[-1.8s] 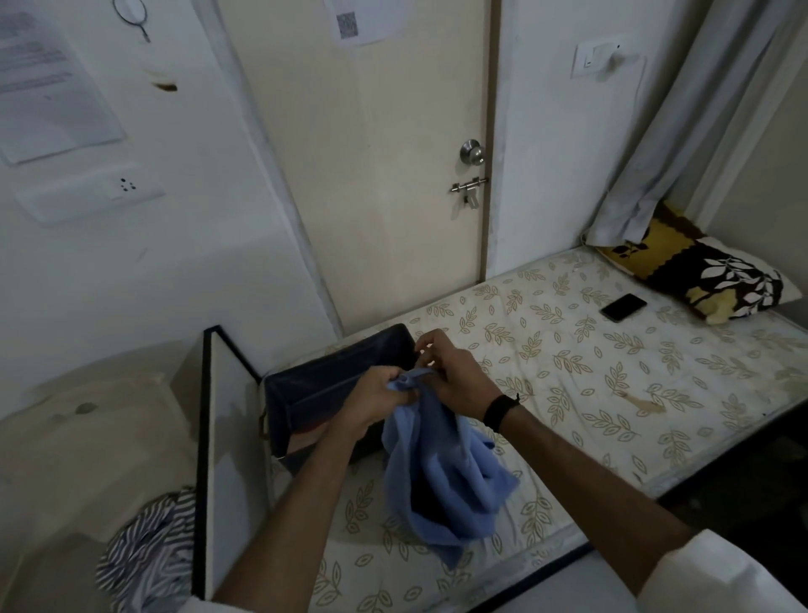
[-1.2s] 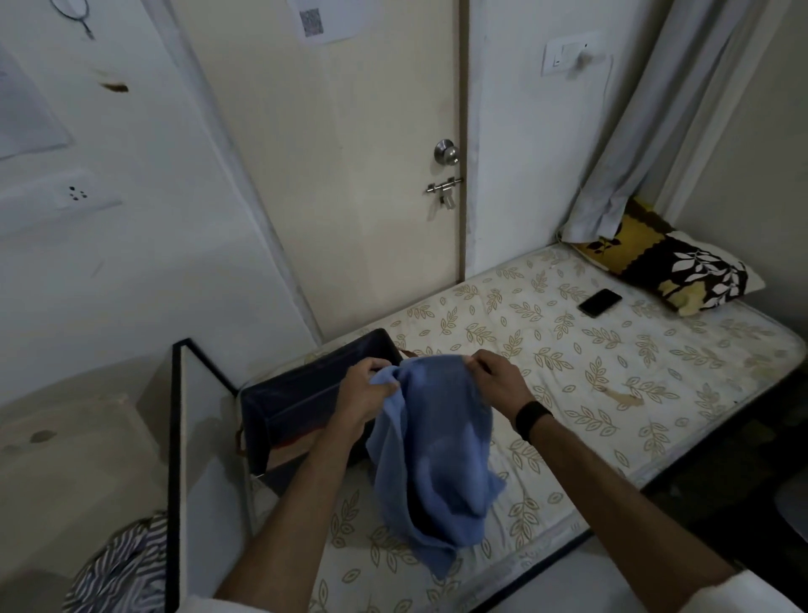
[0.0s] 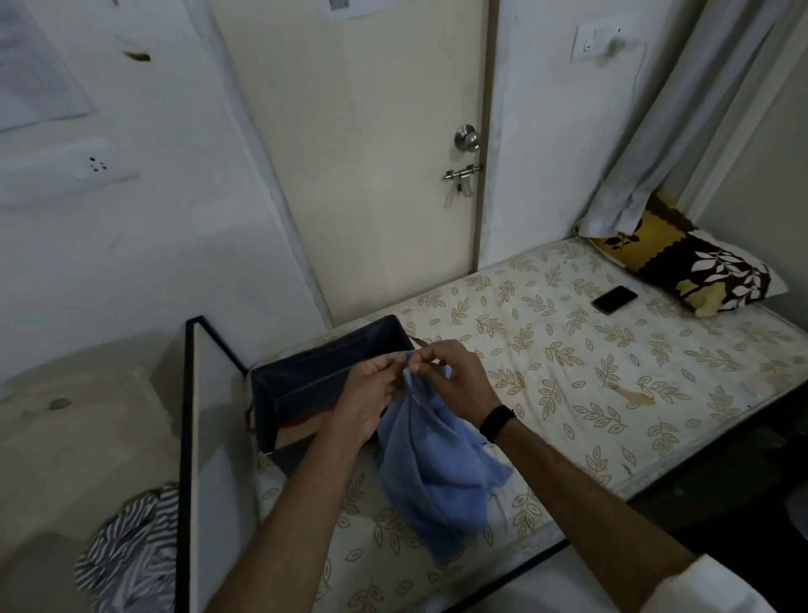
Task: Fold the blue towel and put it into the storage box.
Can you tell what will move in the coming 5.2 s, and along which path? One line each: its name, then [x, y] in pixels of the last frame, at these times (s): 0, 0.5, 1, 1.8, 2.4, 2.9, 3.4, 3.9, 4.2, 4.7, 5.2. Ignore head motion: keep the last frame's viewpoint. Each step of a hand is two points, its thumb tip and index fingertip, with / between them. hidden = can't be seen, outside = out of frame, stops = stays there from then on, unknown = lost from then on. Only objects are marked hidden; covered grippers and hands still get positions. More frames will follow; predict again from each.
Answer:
blue towel: [438, 465] [440, 459] [443, 465] [372, 388] [340, 417] [319, 394] [315, 382] [307, 382] [323, 386] [340, 392] [364, 405]
left hand: [409, 361]/[419, 356] [414, 359]/[424, 354] [422, 362]/[424, 360] [266, 219]/[273, 238] [195, 211]/[203, 238] [190, 174]/[195, 207] [173, 165]/[189, 182] [160, 152]/[172, 164] [157, 164]/[165, 174] [171, 191]/[177, 207] [203, 208]/[208, 223]
right hand: [424, 361]/[417, 368] [427, 353]/[422, 353] [420, 357]/[417, 358] [421, 411]/[438, 417] [471, 462]/[467, 469] [428, 470]/[437, 457] [425, 434]/[431, 455] [433, 492]/[449, 476] [456, 465]/[469, 447] [513, 423]/[526, 407] [533, 416]/[542, 422]

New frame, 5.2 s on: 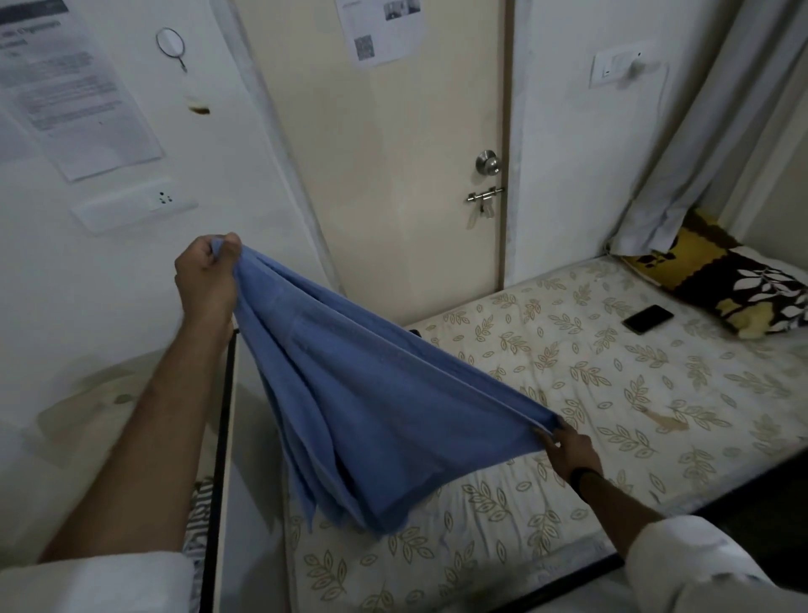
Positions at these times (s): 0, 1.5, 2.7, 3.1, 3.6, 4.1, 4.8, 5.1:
blue towel: [366, 404] [402, 449] [387, 481] [377, 490] [377, 494] [372, 482] [334, 479] [335, 483]
left hand: [232, 232]/[235, 244] [278, 348]/[269, 368] [329, 409]/[328, 420] [362, 418]/[367, 423] [379, 413]/[383, 417] [361, 415]/[363, 420] [276, 420]/[277, 419] [274, 427]/[276, 421]
right hand: [538, 428]/[549, 435] [585, 443]/[591, 461] [471, 423]/[476, 430] [400, 411]/[407, 403] [381, 413]/[401, 396] [408, 428]/[409, 408] [372, 446]/[367, 452] [368, 456]/[371, 449]

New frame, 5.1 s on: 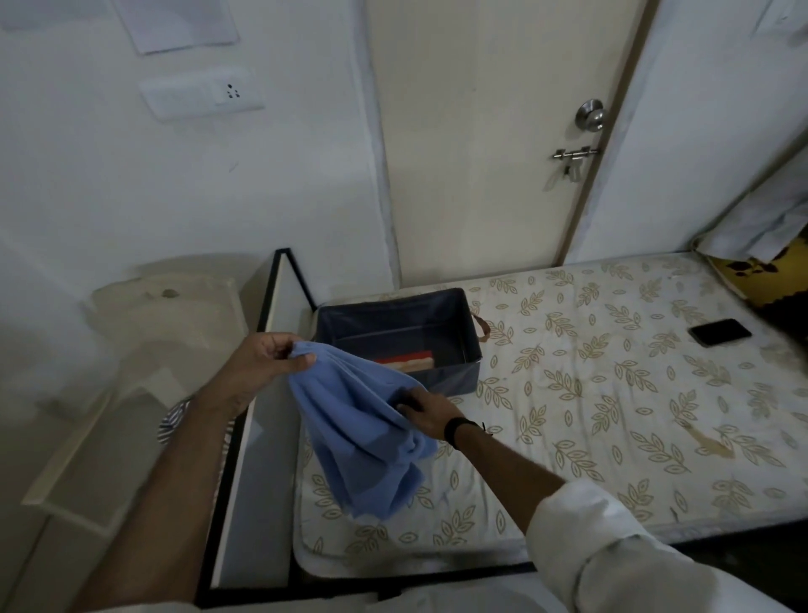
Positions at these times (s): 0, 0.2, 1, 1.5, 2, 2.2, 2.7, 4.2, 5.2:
blue towel: [362, 426] [358, 426] [346, 416] [342, 393] [368, 379] [378, 385] [372, 454] [328, 420] [344, 409]
left hand: [315, 359]/[317, 354] [316, 358]/[318, 349] [295, 331]/[308, 326] [291, 295]/[293, 291] [278, 275]/[271, 280] [274, 274]/[266, 282] [257, 337]/[244, 348] [188, 274]/[185, 287] [222, 354]/[206, 365]
right hand: [397, 407]/[400, 400] [404, 411]/[413, 409] [427, 395]/[434, 399] [470, 348]/[473, 349] [521, 289]/[508, 280] [531, 292]/[509, 293] [507, 375]/[525, 368] [451, 281]/[461, 276] [455, 363]/[461, 359]

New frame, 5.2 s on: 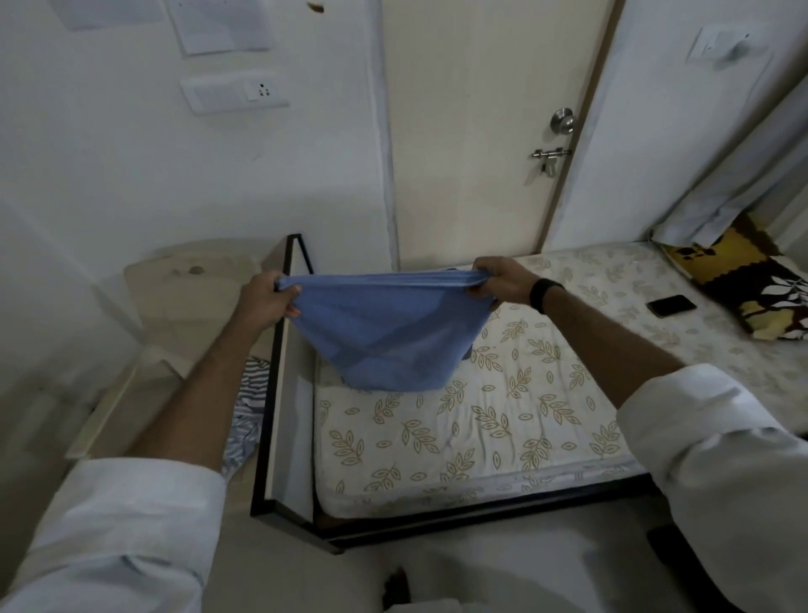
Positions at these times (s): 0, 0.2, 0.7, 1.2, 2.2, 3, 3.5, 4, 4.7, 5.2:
blue towel: [391, 326] [398, 381] [400, 439] [399, 440] [407, 424] [404, 432] [404, 433] [403, 413] [400, 403] [400, 387]
left hand: [295, 287]/[288, 292] [306, 353]/[301, 355] [321, 446]/[319, 449] [328, 448]/[325, 451] [352, 390]/[348, 401] [383, 454]/[370, 440] [365, 497]/[372, 462] [369, 442]/[362, 438] [359, 404]/[359, 407] [364, 387]/[359, 395]
right hand: [474, 292]/[479, 287] [479, 350]/[480, 344] [484, 455]/[490, 456] [476, 448]/[482, 447] [452, 380]/[454, 381] [437, 458]/[444, 431] [456, 485]/[449, 451] [444, 419]/[453, 408] [440, 421]/[446, 403] [436, 376]/[443, 373]

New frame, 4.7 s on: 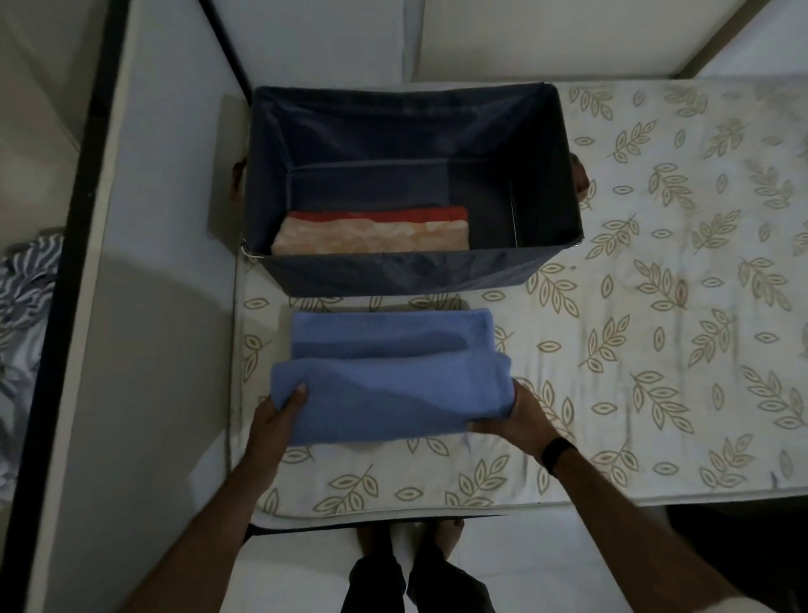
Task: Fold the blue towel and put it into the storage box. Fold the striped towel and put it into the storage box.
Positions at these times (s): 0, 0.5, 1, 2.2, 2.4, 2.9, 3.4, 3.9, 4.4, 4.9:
blue towel: [391, 382] [395, 350] [395, 357] [412, 209] [404, 191] [381, 174] [382, 182] stops
left hand: [307, 383]/[309, 379] [320, 352]/[312, 350] [334, 338]/[289, 361] [315, 197]/[284, 206] [312, 175]/[289, 182] [353, 226]/[331, 188] [303, 261]/[272, 229] outside outside outside
right hand: [466, 428]/[479, 386] [470, 339]/[483, 327] [462, 347]/[497, 348] [527, 197]/[533, 181] [502, 181]/[511, 171] [431, 228]/[463, 202] [418, 270]/[443, 238] [117, 396]/[175, 330] outside outside

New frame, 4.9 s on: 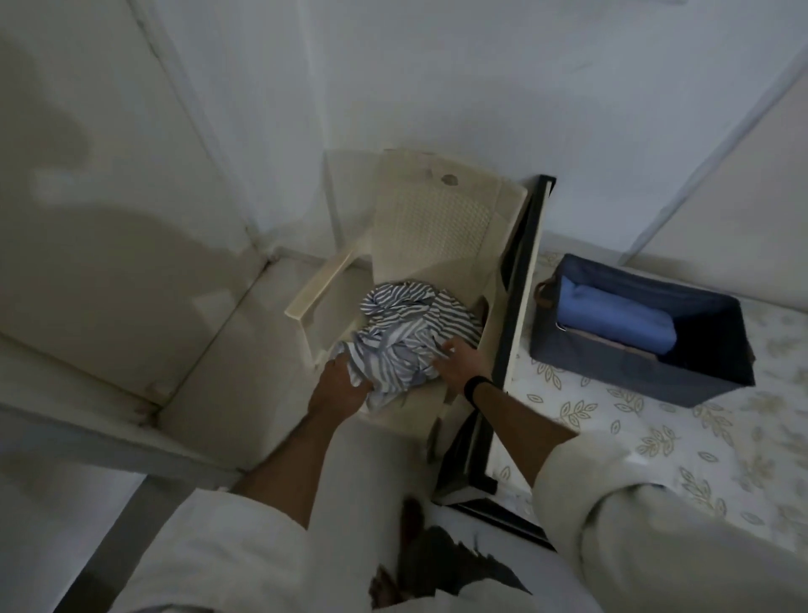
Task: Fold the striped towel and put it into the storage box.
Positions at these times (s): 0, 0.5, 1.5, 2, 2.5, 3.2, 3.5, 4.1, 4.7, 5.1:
grey and white striped towel: [407, 339] [403, 333] [397, 340] [465, 275] [611, 318] [792, 439] outside outside outside outside
left hand: [373, 383]/[343, 352] [366, 336]/[354, 320] [411, 284]/[403, 262] [476, 195]/[468, 197] outside outside outside outside outside outside
right hand: [431, 360]/[444, 351] [407, 334]/[417, 330] [416, 255]/[422, 255] [582, 104]/[575, 102] outside outside outside outside outside outside

